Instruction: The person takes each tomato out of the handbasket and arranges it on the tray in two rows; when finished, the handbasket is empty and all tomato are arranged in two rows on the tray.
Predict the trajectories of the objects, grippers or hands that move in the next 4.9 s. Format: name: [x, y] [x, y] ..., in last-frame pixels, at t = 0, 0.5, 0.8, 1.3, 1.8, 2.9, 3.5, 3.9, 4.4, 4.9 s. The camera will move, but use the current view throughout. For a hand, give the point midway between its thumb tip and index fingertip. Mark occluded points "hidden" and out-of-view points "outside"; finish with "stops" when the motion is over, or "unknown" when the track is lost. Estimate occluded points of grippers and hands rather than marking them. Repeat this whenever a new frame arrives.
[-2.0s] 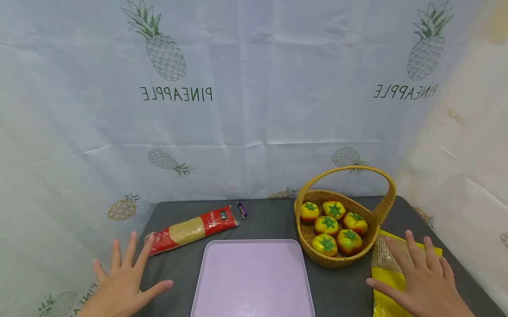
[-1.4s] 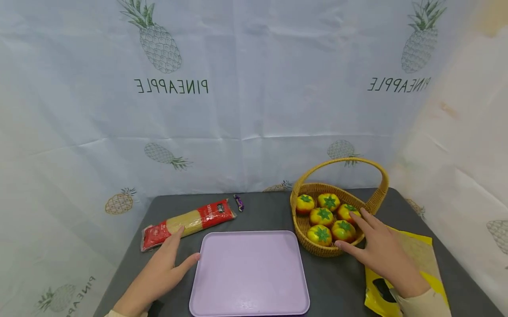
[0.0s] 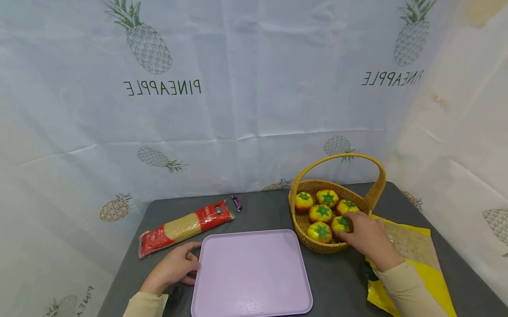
yellow-red tomato: [342, 226] [343, 223] [333, 219] [303, 220] [261, 232] [220, 250] [217, 251] [217, 252] [215, 254] [214, 255]
right hand: [343, 228] [343, 224] [332, 221] [303, 223] [257, 237] [214, 254] [211, 255] [212, 254] [214, 254] [268, 235]

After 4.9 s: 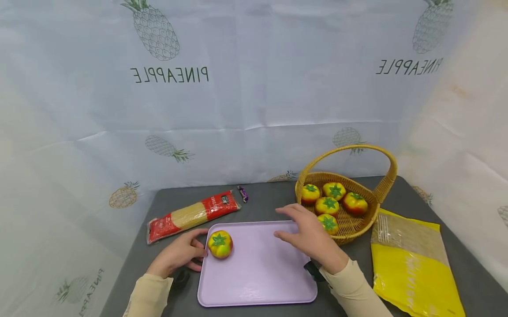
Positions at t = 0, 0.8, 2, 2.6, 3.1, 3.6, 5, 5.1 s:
yellow-red tomato: [327, 225] [327, 225] [326, 225] [327, 224] [332, 220] [322, 216] [254, 241] [252, 242]
right hand: [275, 226] [328, 218] [325, 223] [326, 223] [333, 218] [321, 215] [248, 243] [247, 244]

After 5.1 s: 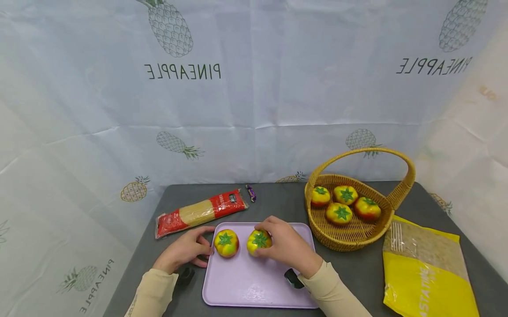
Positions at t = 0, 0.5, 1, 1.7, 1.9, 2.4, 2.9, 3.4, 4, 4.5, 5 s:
right hand: [254, 245] [252, 245] [252, 247] [252, 246] [252, 246] [254, 244] [257, 241] [294, 228] [345, 215] [343, 216] [341, 215]

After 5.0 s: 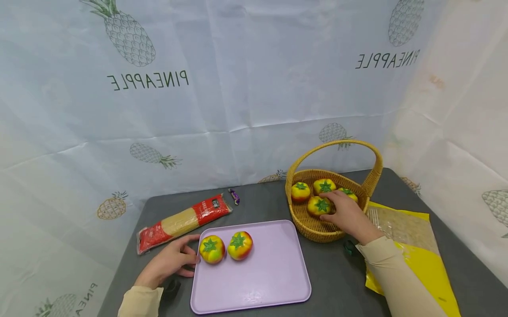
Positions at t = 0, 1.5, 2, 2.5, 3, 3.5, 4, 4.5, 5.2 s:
yellow-red tomato: [320, 207] [309, 205] [287, 217] [273, 232] [269, 238] stops
right hand: [321, 208] [312, 206] [289, 220] [274, 236] [271, 243] stops

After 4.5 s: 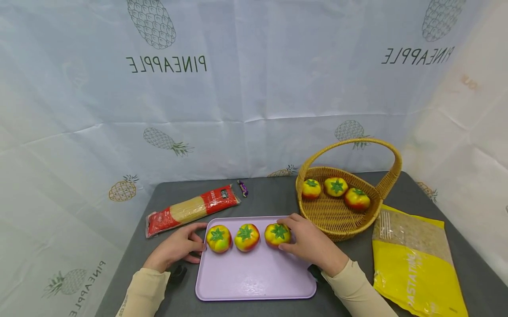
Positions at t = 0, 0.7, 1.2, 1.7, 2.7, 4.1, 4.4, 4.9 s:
right hand: [279, 239] [279, 237] [281, 235] [294, 226] [359, 199] [355, 200] [355, 200] [351, 202]

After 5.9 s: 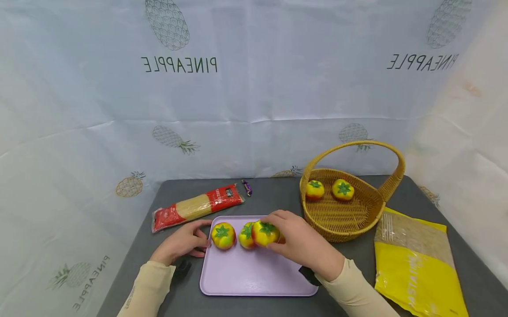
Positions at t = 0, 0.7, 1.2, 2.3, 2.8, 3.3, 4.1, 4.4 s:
yellow-red tomato: [265, 232] [226, 263] [221, 269] stops
right hand: [263, 238] [220, 268] [217, 274] [217, 273] [219, 269] [225, 264] [323, 212] [343, 198]

